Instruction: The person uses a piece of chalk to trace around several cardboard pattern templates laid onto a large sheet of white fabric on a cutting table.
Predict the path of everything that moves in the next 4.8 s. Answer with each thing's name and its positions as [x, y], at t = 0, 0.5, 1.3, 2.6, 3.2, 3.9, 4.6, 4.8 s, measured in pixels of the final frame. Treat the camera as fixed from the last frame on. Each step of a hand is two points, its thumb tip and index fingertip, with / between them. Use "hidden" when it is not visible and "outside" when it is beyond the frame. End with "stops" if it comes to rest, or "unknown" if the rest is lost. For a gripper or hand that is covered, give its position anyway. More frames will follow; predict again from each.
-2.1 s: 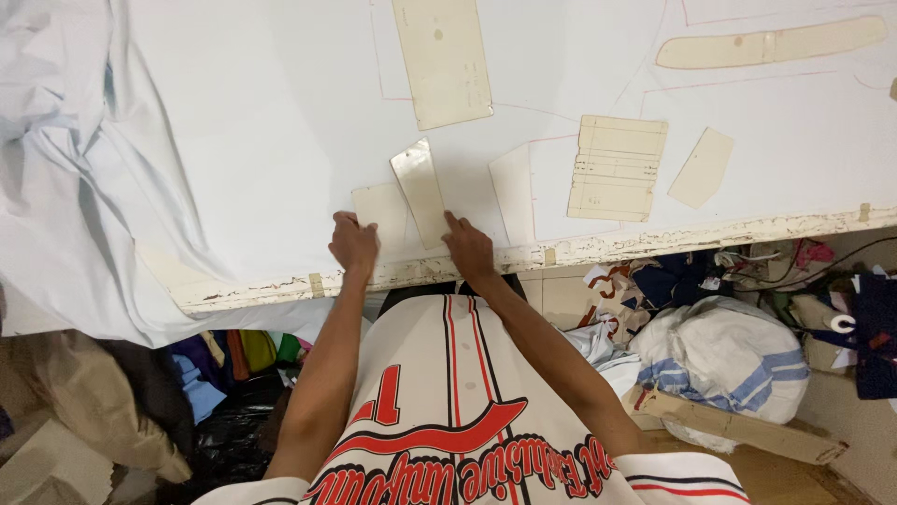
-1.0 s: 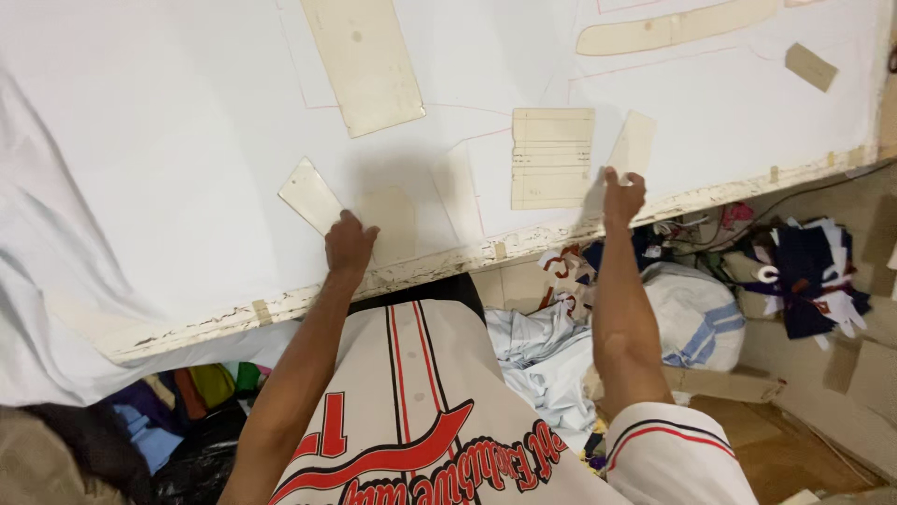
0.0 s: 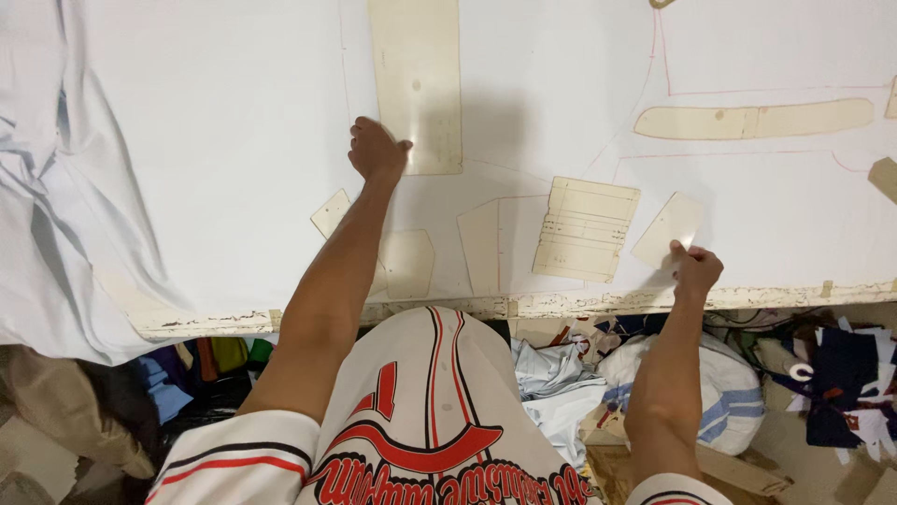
large rectangular cream template: [416, 86] [239, 151] [249, 180] [257, 224] [253, 230] stops
long tapered glossy cream template: [341, 227] [341, 227] [341, 227] [341, 227] [341, 227] [349, 246] [424, 264] [456, 257]
small five-sided cream template: [669, 231] [420, 187] [387, 194] [378, 205] stops
red tailor's chalk: hidden [464, 190] [433, 191] [485, 299] [504, 294] [502, 279] [463, 306] [484, 305]
left hand: [409, 143]/[367, 130] [240, 201]/[235, 200] [255, 232]/[253, 233] [261, 274]/[244, 271] [369, 239]/[325, 200] [334, 225]/[314, 206] [411, 224]/[406, 208] [429, 234]/[422, 197]
right hand: [674, 235]/[686, 244] [445, 185]/[448, 185] [422, 189]/[423, 194] [471, 294]/[466, 297] [489, 283]/[505, 279] [474, 278]/[500, 280] [437, 299]/[442, 308] [460, 291]/[470, 311]

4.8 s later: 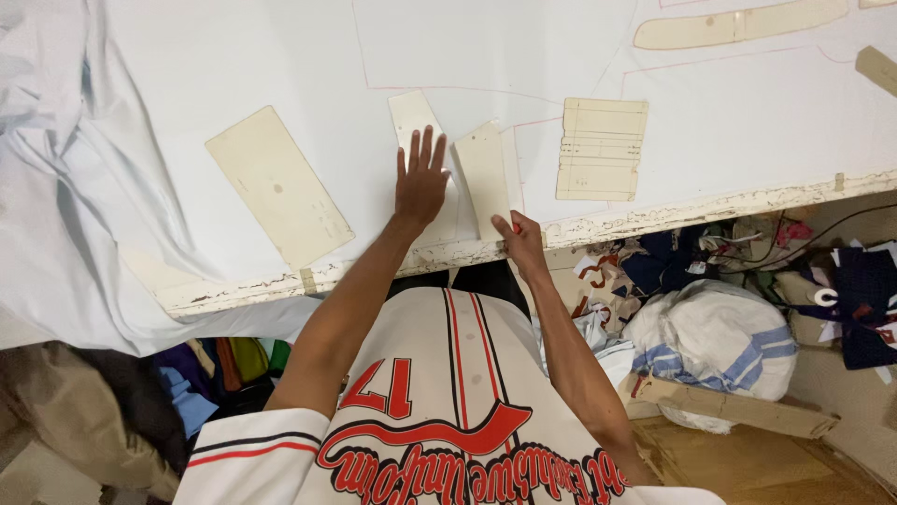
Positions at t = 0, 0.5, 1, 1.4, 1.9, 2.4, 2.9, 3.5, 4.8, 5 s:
large rectangular cream template: [279, 188] [279, 188] [279, 188] [279, 188] [279, 188] [279, 188] [282, 189] [243, 105] outside outside
long tapered glossy cream template: [485, 178] [497, 184] [466, 183] [464, 184] [452, 161] [465, 177] [465, 182] stops
left hand: [452, 170]/[442, 130] [459, 182]/[453, 139] [441, 183]/[436, 142] [442, 181]/[433, 139] [467, 186]/[448, 174] [432, 188]/[407, 172] [320, 215]/[268, 231] [238, 141]/[225, 137] outside outside
right hand: [492, 218]/[504, 237] [502, 220]/[501, 232] [473, 214]/[477, 227] [466, 214]/[480, 232] [464, 208]/[468, 187] [476, 218]/[481, 234] [472, 217]/[486, 229] [499, 200]/[507, 215] outside outside

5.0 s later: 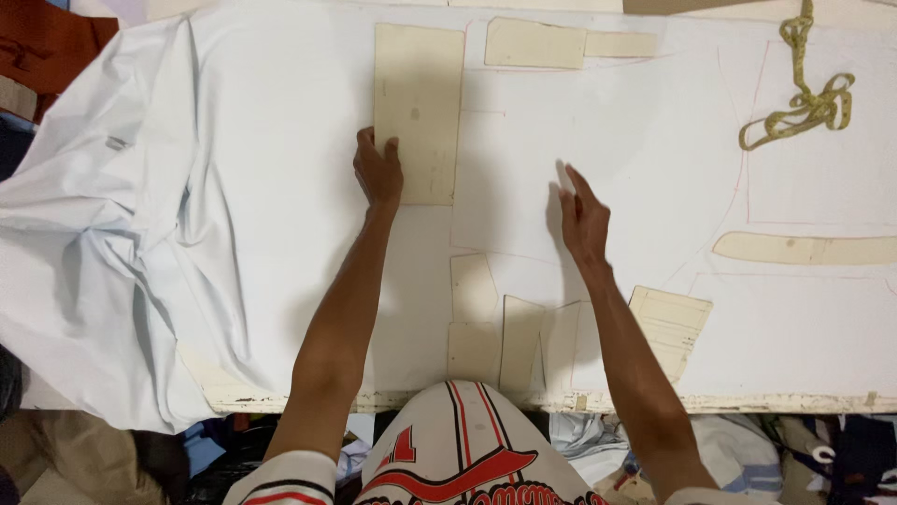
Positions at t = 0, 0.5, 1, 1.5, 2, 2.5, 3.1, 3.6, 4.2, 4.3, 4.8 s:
large rectangular cream template: [416, 114] [417, 146] stops
long tapered glossy cream template: [521, 341] [521, 341] [521, 341] [521, 341] [521, 341] [521, 341] [521, 341] [521, 341] [517, 341] [517, 339] [536, 324]
left hand: [394, 133]/[383, 128] [379, 252]/[349, 226] [353, 405]/[328, 380] [349, 402]/[329, 376] [352, 402]/[328, 376] [353, 402]/[328, 375] [353, 401]/[329, 375] [353, 401]/[328, 375] [352, 354]/[341, 334] [359, 322]/[349, 303] [399, 266]/[389, 248]
right hand: [564, 188]/[571, 166] [561, 400]/[560, 388] [538, 415]/[534, 410] [513, 419]/[512, 414] [512, 426]/[509, 420] [522, 425]/[519, 422] [537, 408]/[537, 404] [532, 400]/[533, 394] [504, 373]/[530, 375] [507, 371]/[528, 377] [542, 358]/[548, 367]

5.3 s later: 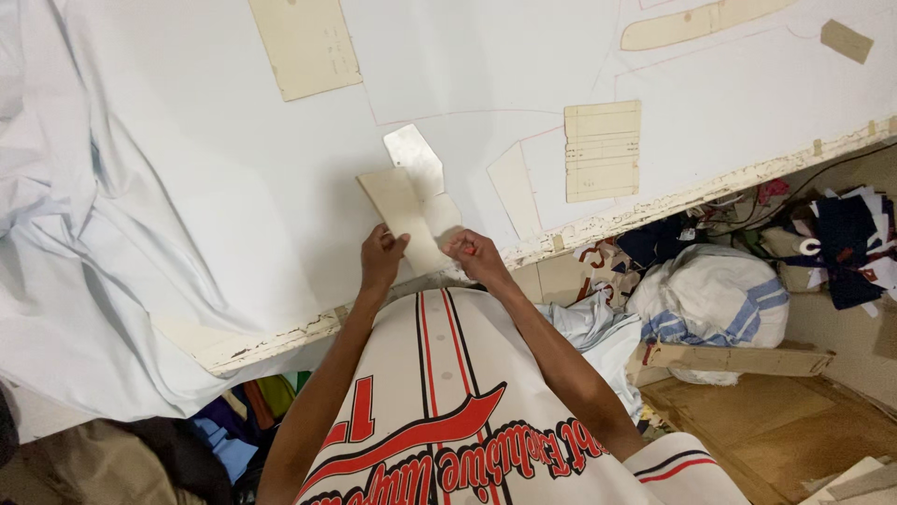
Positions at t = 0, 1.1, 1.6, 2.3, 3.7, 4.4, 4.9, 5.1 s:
long tapered glossy cream template: [401, 217] [368, 231] stops
tapered cream template with brown back: [514, 191] [531, 183] [497, 190] [499, 188] [501, 187] [502, 184] [522, 190] [514, 190]
red tailor's chalk: [468, 250] [602, 176] hidden hidden [556, 228] [561, 228] [572, 221] [557, 217]
left hand: [408, 234]/[400, 227] [527, 208]/[523, 200] [523, 189]/[506, 185] [512, 187]/[496, 185] [504, 200]/[495, 199] [504, 196]/[495, 198] [513, 197]/[517, 197] [491, 198]/[506, 188]
right hand: [448, 249]/[449, 251] [580, 196]/[588, 176] [551, 219]/[544, 221] [539, 219]/[534, 222] [544, 224]/[541, 223] [545, 221]/[544, 222] [575, 199]/[553, 216] [538, 214]/[538, 220]

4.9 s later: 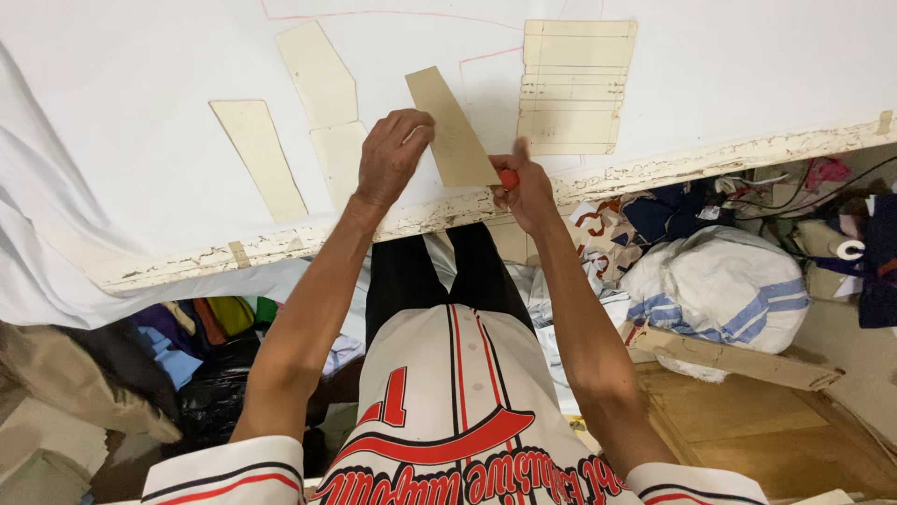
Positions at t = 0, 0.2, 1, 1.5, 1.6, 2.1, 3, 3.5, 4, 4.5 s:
red tailor's chalk: [509, 178] [499, 170] [526, 187] [525, 183] [517, 182] [490, 183] [475, 188] [464, 189] [423, 178] [470, 187]
left hand: [427, 137]/[430, 138] [411, 135]/[427, 124] [454, 170]/[441, 115] [454, 171]/[441, 116] [455, 169]/[442, 116] [455, 174]/[445, 120] stops
right hand: [514, 150]/[487, 168] [474, 164]/[476, 171] [513, 181]/[508, 177] [519, 185]/[519, 175] [516, 186]/[515, 176] [493, 186]/[492, 174] [481, 192]/[482, 187] [470, 191]/[470, 187] [424, 182]/[426, 178] [475, 192]/[475, 190]

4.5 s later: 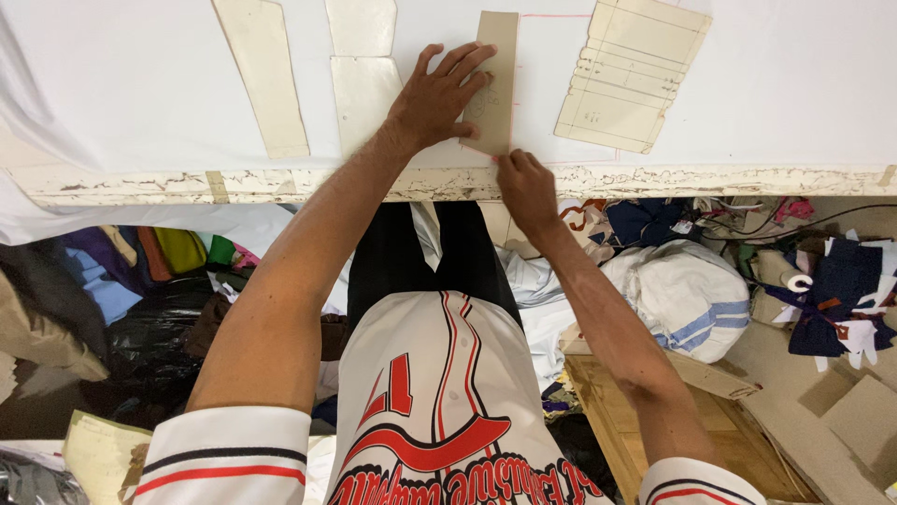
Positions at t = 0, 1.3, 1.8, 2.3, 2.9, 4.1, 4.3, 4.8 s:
red tailor's chalk: [496, 160] [470, 116] [469, 104] [485, 132] [514, 127] [478, 60] [484, 26] outside
left hand: [473, 141]/[485, 78] [470, 95]/[483, 74] [473, 92]/[482, 75] [471, 90]/[482, 74] [509, 157]/[499, 114] [527, 169]/[512, 128] [525, 165]/[505, 120] [519, 157]/[500, 109]
right hand: [500, 166]/[501, 164] [468, 122]/[470, 106] [466, 109]/[467, 92] [482, 135]/[485, 126] [515, 127]/[520, 131] [476, 56]/[474, 53] [482, 20]/[478, 20] outside

